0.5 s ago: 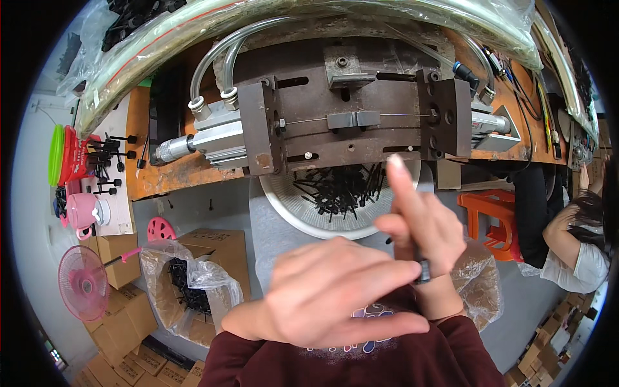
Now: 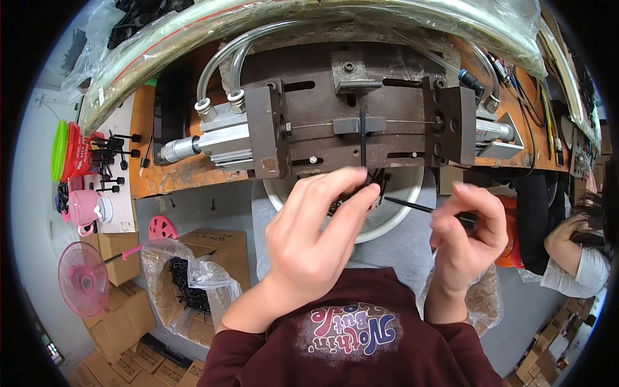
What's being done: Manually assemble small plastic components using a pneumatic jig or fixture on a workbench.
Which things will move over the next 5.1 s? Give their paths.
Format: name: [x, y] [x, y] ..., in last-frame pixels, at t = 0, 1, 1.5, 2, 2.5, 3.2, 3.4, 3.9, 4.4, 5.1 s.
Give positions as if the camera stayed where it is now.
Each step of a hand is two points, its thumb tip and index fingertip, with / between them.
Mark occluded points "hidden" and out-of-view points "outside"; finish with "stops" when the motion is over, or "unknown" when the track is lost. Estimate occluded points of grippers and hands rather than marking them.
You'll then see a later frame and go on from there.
black plastic stem with cap: [364, 143] [360, 117] hidden hidden hidden hidden hidden hidden hidden hidden
black plastic stem with cap: [429, 210] [420, 182] [361, 118] [361, 129] hidden hidden hidden hidden hidden hidden
bunch of black plastic stems: hidden hidden outside outside outside outside hidden hidden [440, 118] [468, 149]
left hand: [359, 206]/[364, 189] [359, 187]/[363, 168] [349, 260]/[355, 238] [373, 272]/[371, 244] [373, 294]/[373, 260] [373, 297]/[371, 263] [371, 297]/[370, 261] [398, 256]/[401, 226] [373, 213]/[353, 152] [363, 245]/[351, 225]
right hand: [416, 227]/[453, 182] [405, 214]/[417, 192] [371, 187]/[369, 173] [386, 164]/[389, 120] outside outside unknown

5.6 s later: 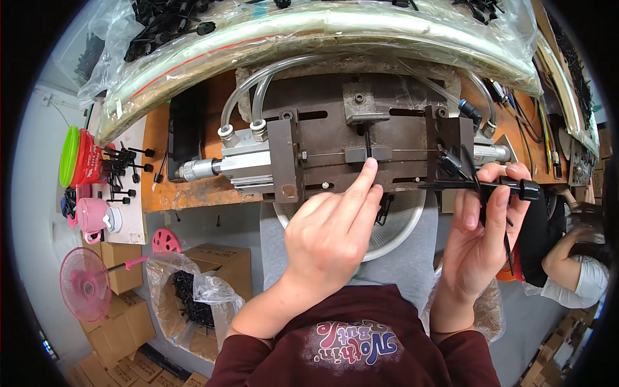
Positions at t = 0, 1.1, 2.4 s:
bunch of black plastic stems: [482, 186] [442, 214] [468, 208]
black plastic stem with cap: hidden [412, 220] [369, 146]
left hand: [369, 212]/[372, 193] [402, 277]/[399, 246] [371, 211]/[373, 194]
right hand: [504, 193]/[512, 164] [410, 224]/[441, 217] [490, 213]/[481, 184]

